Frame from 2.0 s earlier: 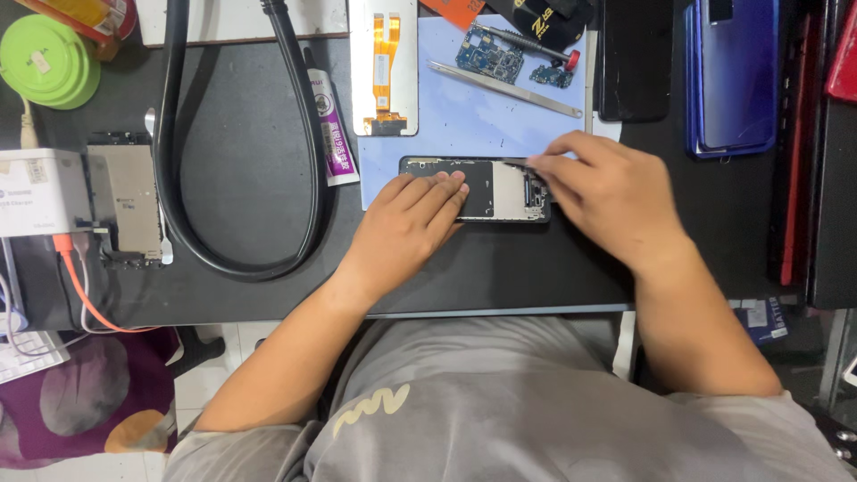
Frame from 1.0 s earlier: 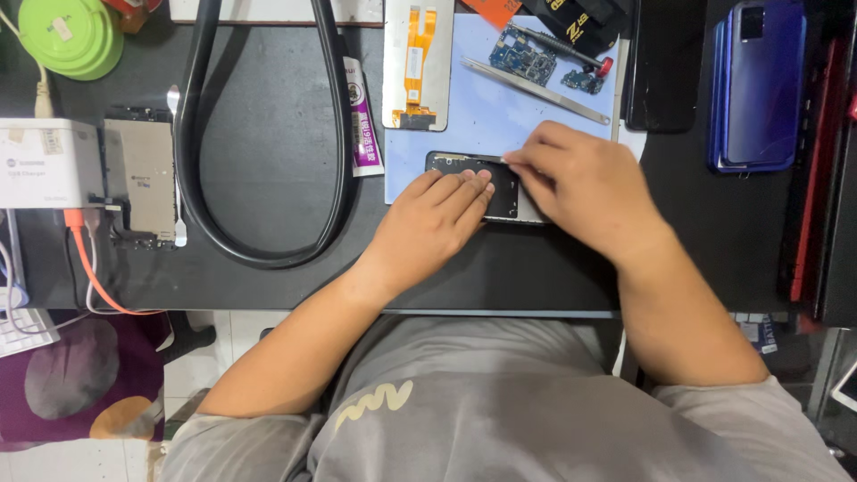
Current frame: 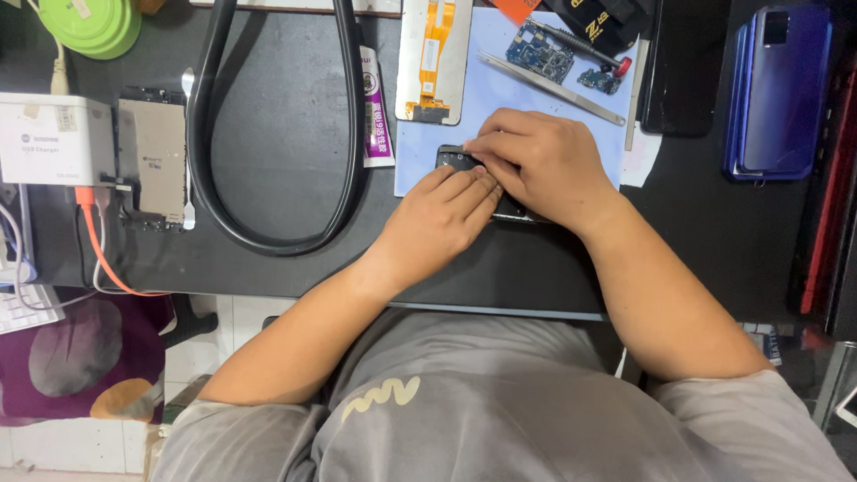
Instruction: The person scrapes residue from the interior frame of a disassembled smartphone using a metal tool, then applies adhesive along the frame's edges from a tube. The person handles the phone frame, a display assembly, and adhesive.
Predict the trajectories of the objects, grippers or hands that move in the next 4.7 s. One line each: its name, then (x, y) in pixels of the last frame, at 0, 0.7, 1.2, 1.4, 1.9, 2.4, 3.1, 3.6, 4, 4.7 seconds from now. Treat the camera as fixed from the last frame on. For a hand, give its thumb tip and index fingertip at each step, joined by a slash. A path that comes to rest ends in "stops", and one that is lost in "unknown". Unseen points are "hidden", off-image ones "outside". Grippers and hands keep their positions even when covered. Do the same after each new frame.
black phone frame: (506, 191) (505, 190) (502, 188) (503, 186) (504, 187) (504, 186) (504, 186) (504, 185) (506, 184) (554, 4)
metal scraping knife: (463, 150) (460, 161) (458, 158) (457, 157) (458, 155) (458, 155) (460, 148) (461, 152) (463, 152) (655, 6)
left hand: (479, 212)/(496, 182) (480, 212)/(494, 183) (481, 216)/(493, 184) (481, 219)/(493, 184) (482, 218)/(494, 185) (483, 219)/(493, 186) (481, 218)/(493, 188) (481, 216)/(492, 185) (483, 214)/(493, 183) (516, 27)/(528, 14)
right hand: (477, 159)/(472, 152) (477, 162)/(474, 155) (477, 162)/(473, 155) (475, 160)/(472, 152) (479, 165)/(471, 155) (487, 166)/(472, 156) (482, 157)/(475, 152) (481, 162)/(474, 155) (484, 159)/(478, 149) (678, 6)/outside

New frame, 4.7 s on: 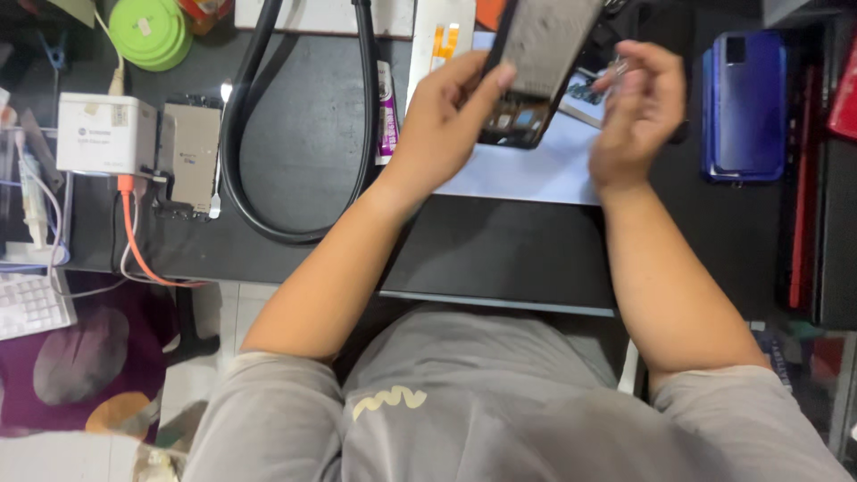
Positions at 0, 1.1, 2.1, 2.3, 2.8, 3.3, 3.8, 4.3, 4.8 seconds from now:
black phone frame: (538, 60) (511, 70) (516, 43) (515, 26) (501, 9) (501, 21) (504, 27) outside outside
metal scraping knife: (616, 70) (577, 85) (596, 107) (597, 117) (588, 125) (582, 127) (588, 121) (583, 90) (503, 115)
left hand: (511, 75)/(520, 69) (494, 53)/(504, 43) (510, 56)/outside (501, 41)/outside (488, 19)/outside (490, 28)/outside (489, 31)/(498, 4) outside outside
right hand: (633, 69)/(624, 49) (566, 70)/(563, 37) (552, 76)/(568, 63) (553, 87)/(591, 31) (553, 96)/(589, 42) (555, 92)/(587, 50) (557, 88)/(582, 51) (570, 80)/(579, 63) (509, 129)/(498, 113)

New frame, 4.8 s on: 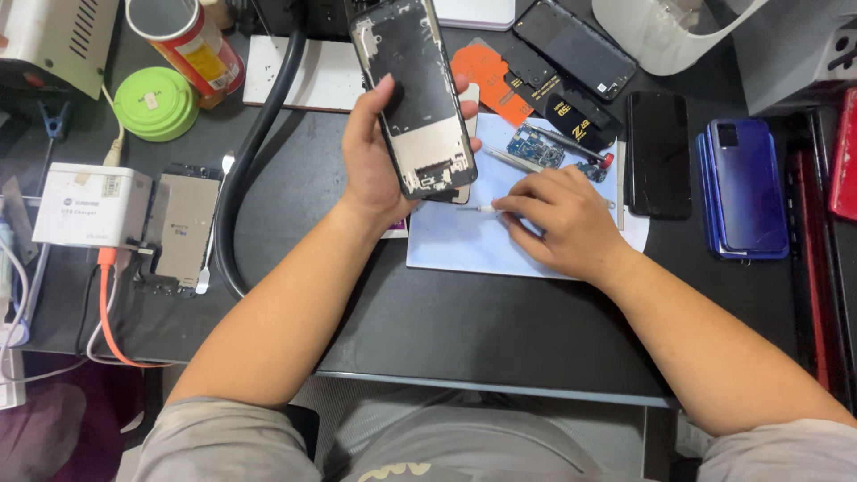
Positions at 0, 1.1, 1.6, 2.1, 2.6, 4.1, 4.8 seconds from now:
black phone frame: (414, 94) (382, 102) (371, 105) (267, 169) (446, 202) (595, 145) (533, 169)
metal scraping knife: (506, 208) (492, 226) stops
display assembly with orange flex cable: (466, 123) (466, 123) (466, 123) (466, 123) (466, 123) (452, 134) (414, 103)
left hand: (383, 80)/(446, 70) (331, 70)/(405, 47) (307, 66)/(391, 42) (251, 68)/(345, 79) (351, 204)/(325, 175) (466, 167)/(421, 108) (403, 86)/(398, 53)
right hand: (509, 222)/(499, 208) (393, 258)/(411, 197) (391, 237)/(403, 195) (423, 177)/(424, 165) (502, 182)/(494, 158) (569, 140)/(607, 103) (551, 153)/(559, 114)

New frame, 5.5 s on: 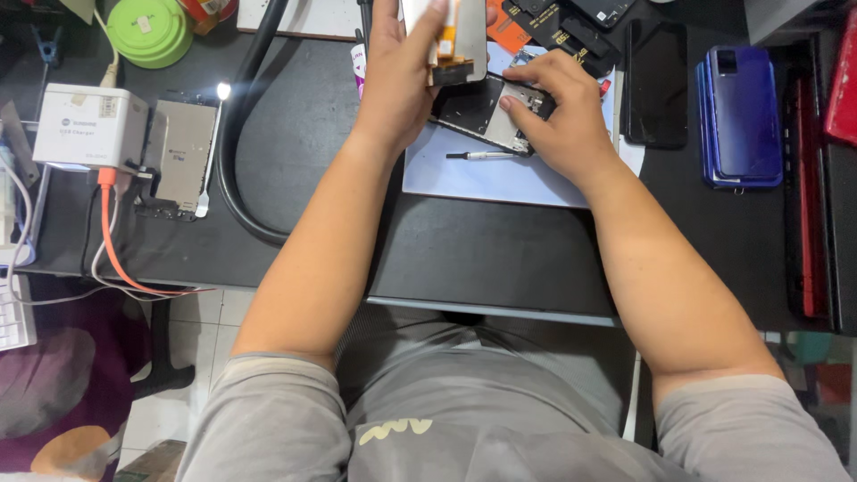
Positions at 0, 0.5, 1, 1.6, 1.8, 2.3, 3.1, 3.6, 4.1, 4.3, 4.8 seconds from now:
black phone frame: (485, 110) (492, 127) stops
display assembly with orange flex cable: (449, 24) (486, 40) (503, 74) (491, 70) (490, 68) (492, 51) (504, 69) (447, 44) (468, 65) (496, 60) (463, 92)
left hand: (441, 4)/outside (480, 85)/outside (483, 115)/(498, 47) (485, 106)/(491, 33) (481, 107)/(489, 37) (481, 95)/(483, 21) (490, 111)/(497, 32) (474, 48)/(459, 15) (442, 53)/(521, 24) (472, 42)/(535, 74) (451, 38)/(512, 65)
right hand: (504, 103)/(508, 75) (573, 75)/(553, 14) (573, 94)/(582, 17) (557, 95)/(526, 40) (578, 79)/(542, 25) (590, 86)/(576, 13) (532, 95)/(580, 1) (583, 68)/(591, 90) (522, 124)/(591, 32) (444, 233)/(446, 117) (486, 156)/(504, 45)

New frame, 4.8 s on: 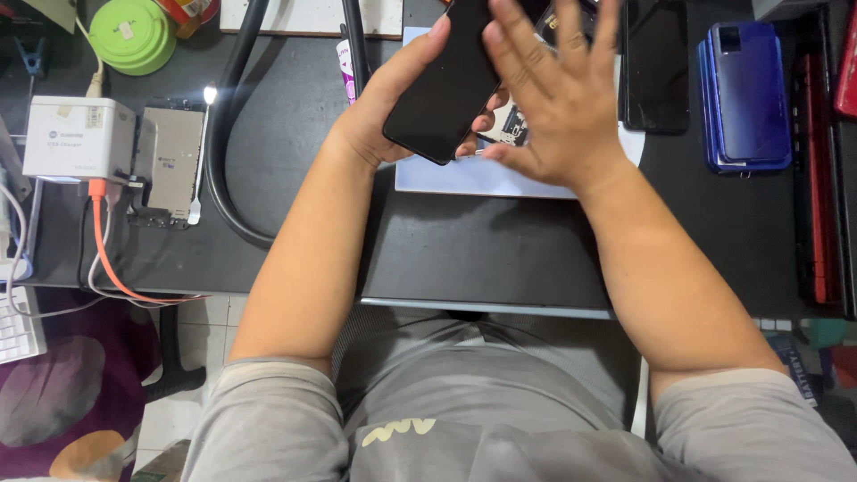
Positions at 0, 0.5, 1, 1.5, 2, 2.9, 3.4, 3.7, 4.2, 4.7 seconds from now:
display assembly with orange flex cable: (450, 78) (456, 70) (446, 77) (423, 58) (496, 43) (497, 47) (497, 53) stops
left hand: (435, 21)/(502, 47) outside/(530, 79) (393, 25)/(518, 102) (406, 23)/(484, 20) (483, 34)/(476, 1) (474, 23)/(472, 38) (476, 29)/(474, 51) (477, 32)/(476, 53) stops
right hand: (478, 145)/(493, 25) (573, 57)/(582, 52) (591, 59)/(590, 96) (485, 132)/(533, 103) (521, 96)/(548, 44) (526, 95)/(534, 76) (524, 104)/(516, 77) (520, 107)/(523, 66) (518, 109)/(523, 65) (519, 103)/(528, 92)

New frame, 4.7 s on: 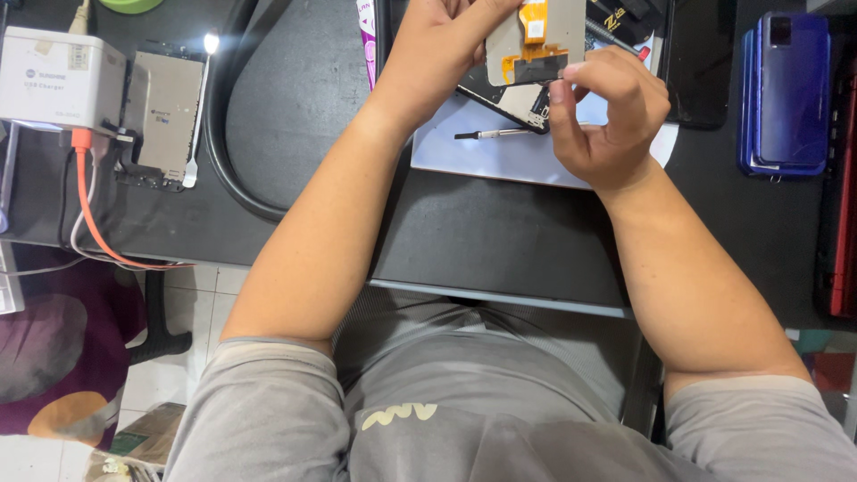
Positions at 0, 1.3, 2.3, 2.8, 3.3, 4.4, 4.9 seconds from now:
display assembly with orange flex cable: (536, 20) (537, 22) outside (493, 17) outside outside outside
left hand: outside/(505, 19) (523, 5)/outside outside outside outside outside outside
right hand: (556, 76)/(571, 64) (551, 59)/(590, 18) outside (524, 115)/(585, 37) (524, 99)/(562, 27) (519, 80)/(548, 31) (547, 56)/(576, 15)

